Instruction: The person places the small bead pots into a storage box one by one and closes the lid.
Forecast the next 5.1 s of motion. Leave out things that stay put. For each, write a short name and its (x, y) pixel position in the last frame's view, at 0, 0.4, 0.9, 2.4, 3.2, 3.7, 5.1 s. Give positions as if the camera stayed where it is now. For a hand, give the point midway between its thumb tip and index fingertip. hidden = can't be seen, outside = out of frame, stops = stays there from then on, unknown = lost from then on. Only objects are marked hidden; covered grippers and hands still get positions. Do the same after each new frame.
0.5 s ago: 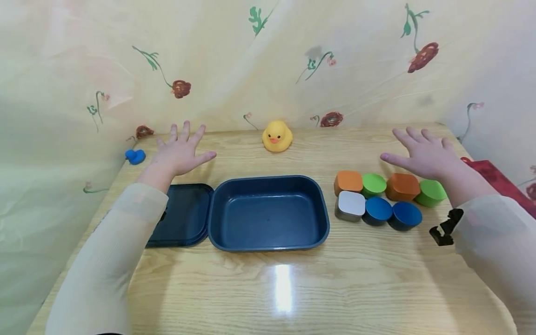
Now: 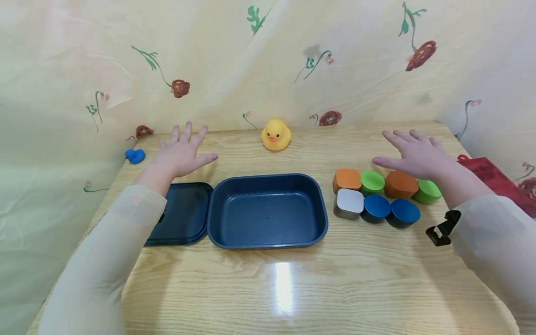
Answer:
orange square bead pot: (347, 181) (347, 181) (347, 181) (345, 178) (344, 170) (323, 161) (250, 196)
left hand: (220, 140) (224, 148) (231, 167) unknown
right hand: (387, 145) (378, 154) (368, 165) (355, 175) (350, 167) (329, 158) (254, 195)

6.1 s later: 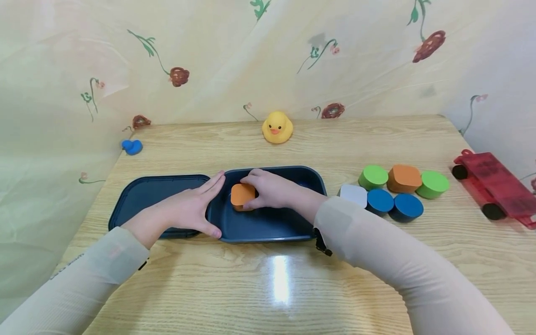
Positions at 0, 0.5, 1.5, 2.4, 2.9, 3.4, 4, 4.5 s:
white-lidded square bead pot: (353, 195) (353, 195) (353, 195) (353, 195) (353, 195) (354, 200) (347, 180) (305, 175)
right hand: (250, 195) (248, 195) (291, 179) (355, 189) (361, 198) (361, 199) (354, 179) (311, 176)

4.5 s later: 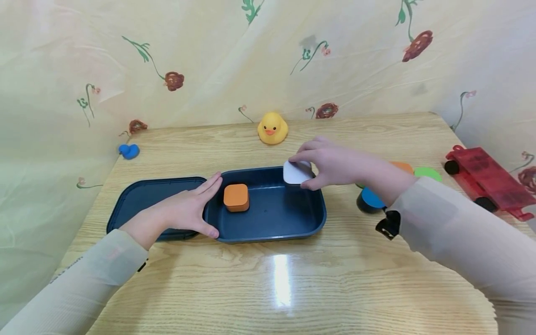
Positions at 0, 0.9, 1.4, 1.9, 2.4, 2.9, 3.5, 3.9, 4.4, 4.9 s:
white-lidded square bead pot: (297, 173) (262, 194) stops
blue round bead pot: (370, 200) (370, 200) (370, 200) (370, 200) (370, 200) (370, 200) (370, 200) (370, 200) (368, 200) (360, 196)
right hand: (305, 175) (270, 193) (268, 196) (270, 189) (315, 169) (361, 180) (385, 198) (383, 200) (376, 201) (366, 197)

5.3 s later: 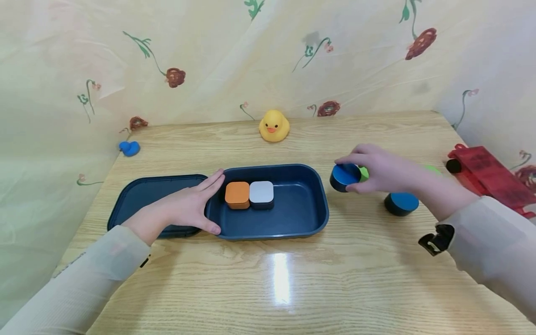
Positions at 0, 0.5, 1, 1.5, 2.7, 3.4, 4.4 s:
blue round bead pot: (345, 177) (308, 175) (292, 190) (286, 194) (277, 193) stops
right hand: (351, 178) (313, 176) (295, 191) (290, 195) (281, 194) (297, 180) (366, 168)

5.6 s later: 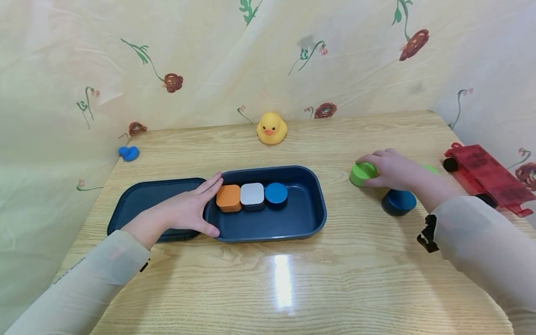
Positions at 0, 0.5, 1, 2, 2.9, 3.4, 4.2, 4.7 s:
green round bead pot: (363, 173) (351, 165) (328, 158) (301, 184) (300, 194) stops
right hand: (368, 173) (357, 165) (335, 159) (307, 185) (307, 194) (306, 195) (313, 185) (345, 177)

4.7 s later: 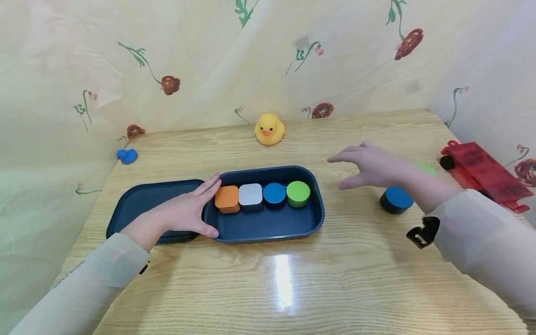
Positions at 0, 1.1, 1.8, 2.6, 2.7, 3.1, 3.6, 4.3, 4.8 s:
blue round bead pot: (396, 199) (396, 199) (396, 202) (381, 194) (376, 191) (349, 180) (317, 183) (273, 198) (251, 210)
right hand: (342, 175) (406, 197) (406, 203) (389, 196) (385, 194) (358, 183) (327, 187) (282, 202) (259, 213)

